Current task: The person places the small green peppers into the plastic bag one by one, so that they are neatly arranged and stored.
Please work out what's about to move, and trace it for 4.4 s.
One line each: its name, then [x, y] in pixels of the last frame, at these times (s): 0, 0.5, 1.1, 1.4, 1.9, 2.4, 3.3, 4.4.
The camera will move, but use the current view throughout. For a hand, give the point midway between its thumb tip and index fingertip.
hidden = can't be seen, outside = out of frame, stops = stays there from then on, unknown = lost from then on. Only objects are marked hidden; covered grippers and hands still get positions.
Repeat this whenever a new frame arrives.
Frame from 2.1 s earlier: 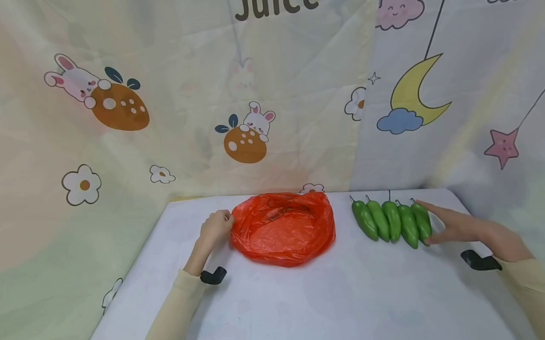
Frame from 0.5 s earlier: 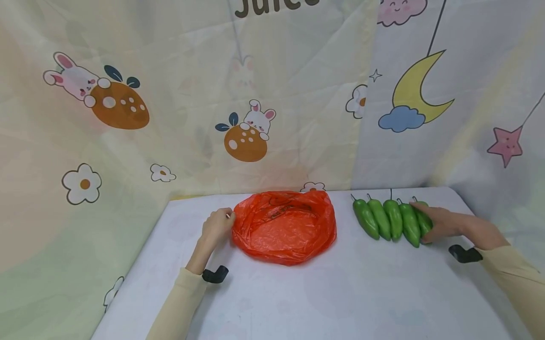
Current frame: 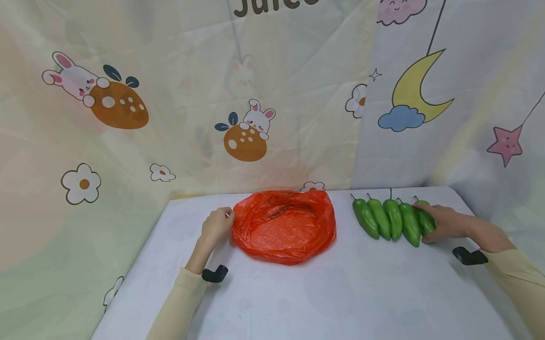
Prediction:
small green pepper: [425, 219] [425, 219] [427, 217] [429, 214] [430, 209] [424, 204] [404, 202] [373, 196]
right hand: [424, 224] [425, 224] [426, 221] [428, 219] [427, 213] [421, 209] [400, 208] [369, 202]

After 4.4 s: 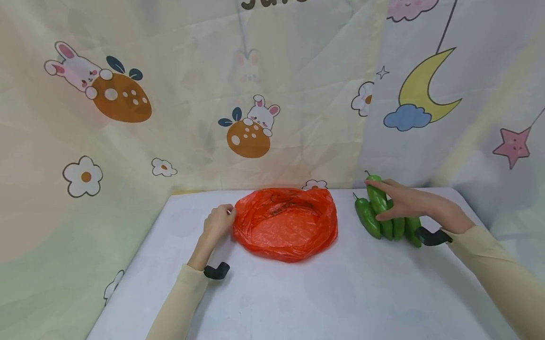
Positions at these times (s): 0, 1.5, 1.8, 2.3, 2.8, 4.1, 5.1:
small green pepper: [377, 195] [324, 187] [310, 190] [286, 203] [271, 212] [267, 225] [267, 225]
right hand: [373, 201] [319, 193] [306, 196] [282, 209] [268, 218] [274, 224] [322, 211]

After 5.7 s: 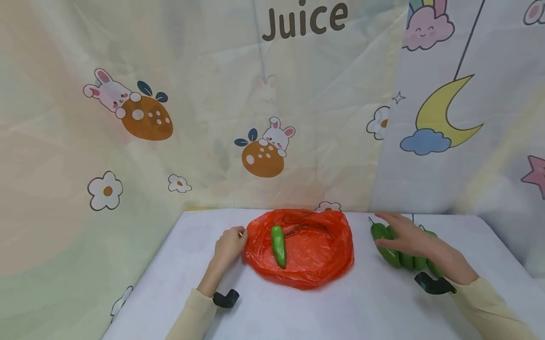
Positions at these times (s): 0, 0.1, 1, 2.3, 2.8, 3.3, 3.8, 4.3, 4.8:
small green pepper: [435, 257] [435, 257] [435, 257] [436, 254] [437, 254] [441, 249] [439, 243] [429, 238] [419, 234]
right hand: [377, 230] [385, 231] [423, 244] [432, 252] [434, 252] [437, 247] [436, 242] [427, 238] [416, 236]

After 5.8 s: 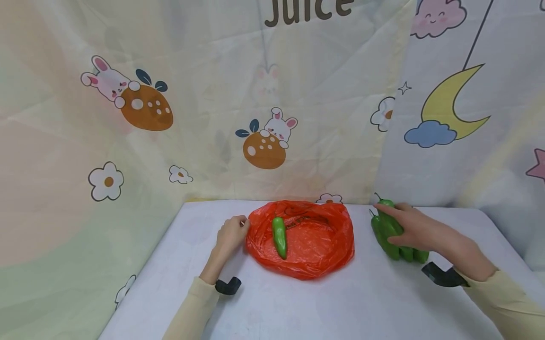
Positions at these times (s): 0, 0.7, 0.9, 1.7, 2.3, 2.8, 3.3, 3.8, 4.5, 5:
small green pepper: [391, 224] [364, 225] [356, 224] [332, 227] [318, 230] [308, 237] [299, 237] [296, 237] stops
right hand: [383, 226] [354, 231] [347, 230] [324, 231] [310, 232] [300, 236] [294, 237] [291, 237] stops

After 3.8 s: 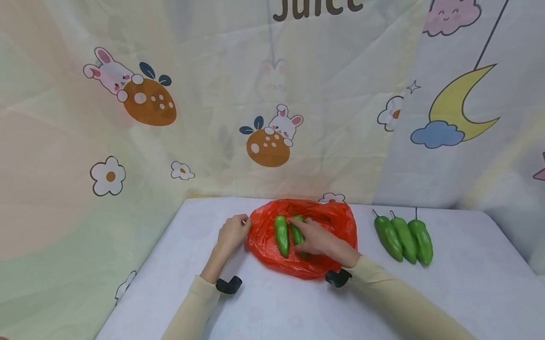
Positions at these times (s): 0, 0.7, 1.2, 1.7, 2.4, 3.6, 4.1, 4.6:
right hand: [293, 236] [291, 236] [291, 236] [290, 236] [297, 238] [320, 241] [332, 237] [349, 241]

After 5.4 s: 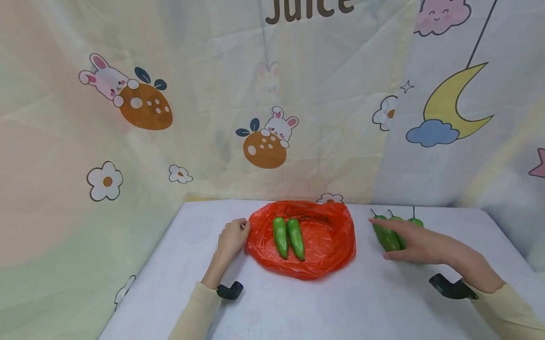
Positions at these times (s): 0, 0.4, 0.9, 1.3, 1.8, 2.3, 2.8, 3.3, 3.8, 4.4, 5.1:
small green pepper: [420, 239] [420, 239] [420, 239] [420, 239] [422, 239] [424, 240] [429, 242] [429, 241] [428, 237] [421, 235] [405, 228]
right hand: [377, 240] [393, 238] [412, 240] [418, 241] [417, 242] [420, 241] [424, 242] [424, 240] [421, 238] [416, 237] [398, 232]

